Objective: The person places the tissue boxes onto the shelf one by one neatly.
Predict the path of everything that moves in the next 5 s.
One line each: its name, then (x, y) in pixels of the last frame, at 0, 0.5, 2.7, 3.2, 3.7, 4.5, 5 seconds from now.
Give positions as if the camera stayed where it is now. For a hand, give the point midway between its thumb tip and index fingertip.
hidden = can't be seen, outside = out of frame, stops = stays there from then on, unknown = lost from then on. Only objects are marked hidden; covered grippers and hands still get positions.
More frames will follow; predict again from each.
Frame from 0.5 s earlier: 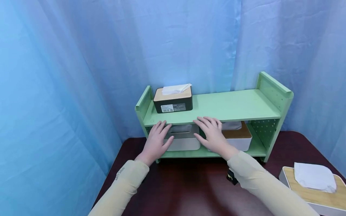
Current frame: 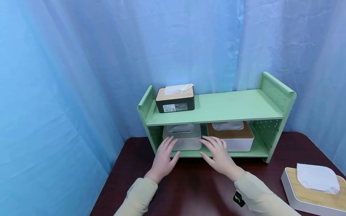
white tissue box with light bamboo lid: (316, 191) (316, 191) (316, 191) hidden hidden (258, 184) (240, 183)
left hand: (181, 144) (189, 162) (232, 185) (234, 183) (235, 183) (240, 184) (237, 185)
right hand: (202, 146) (215, 159) unknown

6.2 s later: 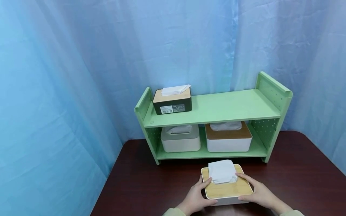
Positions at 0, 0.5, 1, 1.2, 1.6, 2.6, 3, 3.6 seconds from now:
white tissue box with light bamboo lid: (226, 184) (226, 184) (226, 184) (226, 184) (224, 184) (226, 131) (223, 119) (224, 117)
left hand: (217, 188) (216, 188) (216, 188) (216, 188) (216, 188) (213, 142) (211, 129) (212, 124)
right hand: (238, 184) (237, 184) (238, 184) (237, 184) (236, 184) (243, 136) (239, 124) (239, 117)

